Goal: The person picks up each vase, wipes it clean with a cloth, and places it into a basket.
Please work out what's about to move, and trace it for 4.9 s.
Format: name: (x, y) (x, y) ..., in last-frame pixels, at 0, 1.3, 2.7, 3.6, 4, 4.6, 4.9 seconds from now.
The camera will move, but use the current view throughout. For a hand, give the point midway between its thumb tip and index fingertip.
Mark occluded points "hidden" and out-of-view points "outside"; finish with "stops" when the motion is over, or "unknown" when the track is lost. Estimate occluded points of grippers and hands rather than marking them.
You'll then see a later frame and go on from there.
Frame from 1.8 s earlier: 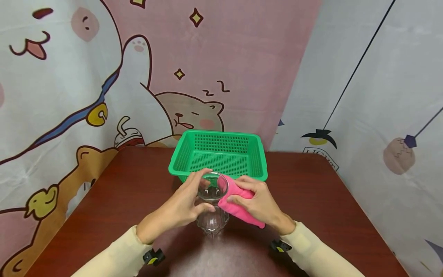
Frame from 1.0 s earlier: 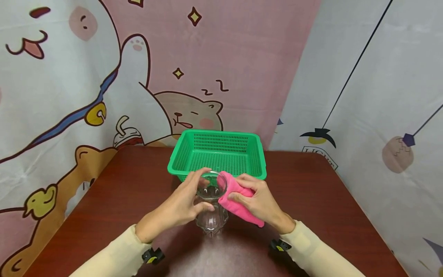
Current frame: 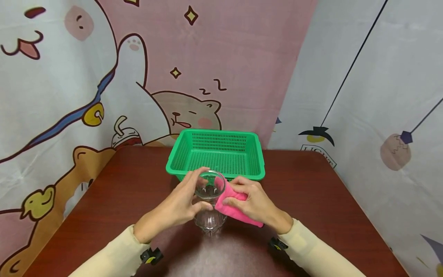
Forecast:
pink cloth: (235, 204) (241, 215) (240, 209) (239, 198) (240, 195) (244, 195) (249, 194)
right hand: (227, 199) (232, 213) (229, 201) (231, 188) (233, 184) (238, 185) (244, 184)

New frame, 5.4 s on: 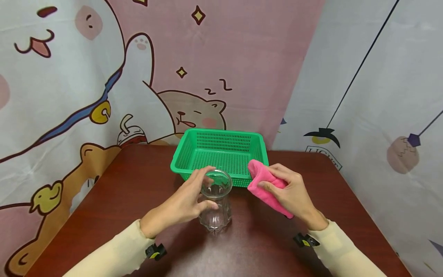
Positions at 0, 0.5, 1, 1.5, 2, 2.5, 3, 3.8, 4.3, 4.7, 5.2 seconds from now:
pink cloth: (268, 189) (281, 185) (291, 190) (296, 199) (292, 203) stops
right hand: (264, 179) (279, 174) (288, 177) (290, 190) (285, 197) (285, 199) (290, 187) (281, 161) (265, 153) (258, 152) (256, 153)

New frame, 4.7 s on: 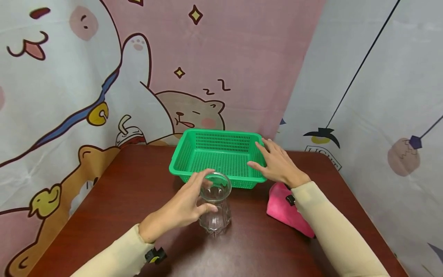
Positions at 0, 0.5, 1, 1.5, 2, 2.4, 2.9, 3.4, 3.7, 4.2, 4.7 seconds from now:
clear glass vase: (215, 205) (215, 205) (214, 205) (214, 205) (213, 204) (213, 205) (213, 192) (216, 172) (216, 154) (219, 136) (221, 136)
left hand: (221, 190) (221, 189) (217, 187) (219, 198) (222, 200) (222, 202) (221, 192) (224, 172) (223, 155) (221, 140) (224, 140)

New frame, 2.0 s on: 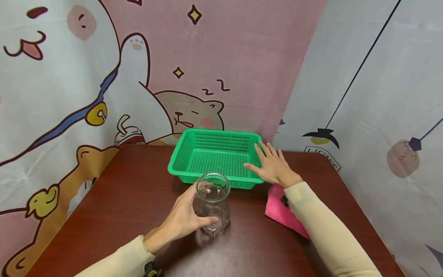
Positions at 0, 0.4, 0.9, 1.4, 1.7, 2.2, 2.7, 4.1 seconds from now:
clear glass vase: (212, 205) (212, 206) (211, 193) (215, 173) (214, 155) (217, 137) (220, 137) (214, 153)
left hand: (220, 201) (220, 203) (219, 194) (223, 173) (222, 156) (220, 140) (223, 141) (223, 153)

